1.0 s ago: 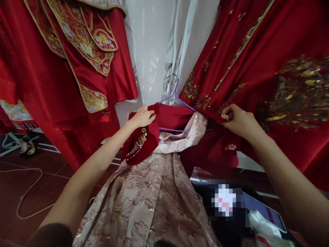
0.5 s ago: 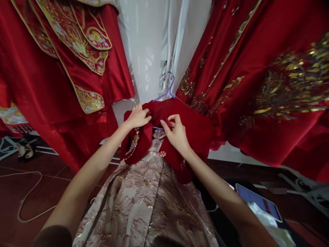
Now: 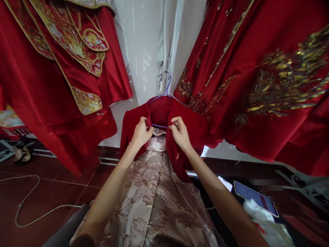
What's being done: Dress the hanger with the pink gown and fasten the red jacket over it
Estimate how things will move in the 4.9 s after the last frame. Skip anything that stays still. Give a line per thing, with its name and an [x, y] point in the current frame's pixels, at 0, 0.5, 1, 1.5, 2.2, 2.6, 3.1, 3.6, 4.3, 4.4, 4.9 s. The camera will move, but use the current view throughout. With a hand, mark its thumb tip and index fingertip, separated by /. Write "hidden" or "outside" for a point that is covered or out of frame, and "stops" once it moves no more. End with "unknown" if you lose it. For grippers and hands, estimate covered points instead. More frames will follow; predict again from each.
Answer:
left hand: [151, 127]/[151, 122] [160, 128]/[156, 126] [160, 132]/[161, 129] [161, 131]/[163, 132] [144, 155]/[145, 145] [149, 148]/[151, 146] [170, 161]/[168, 152] [151, 152]/[152, 150] [133, 151]/[132, 150] [132, 149]/[129, 147] [144, 145]/[141, 140]
right hand: [169, 126]/[170, 124] [166, 129]/[165, 125] [166, 128]/[165, 124] [166, 131]/[165, 122] [163, 153]/[163, 135] [173, 140]/[176, 138] [177, 147]/[182, 140] [158, 148]/[155, 143] [160, 145]/[154, 141] [159, 145]/[154, 141] [158, 148]/[154, 144]

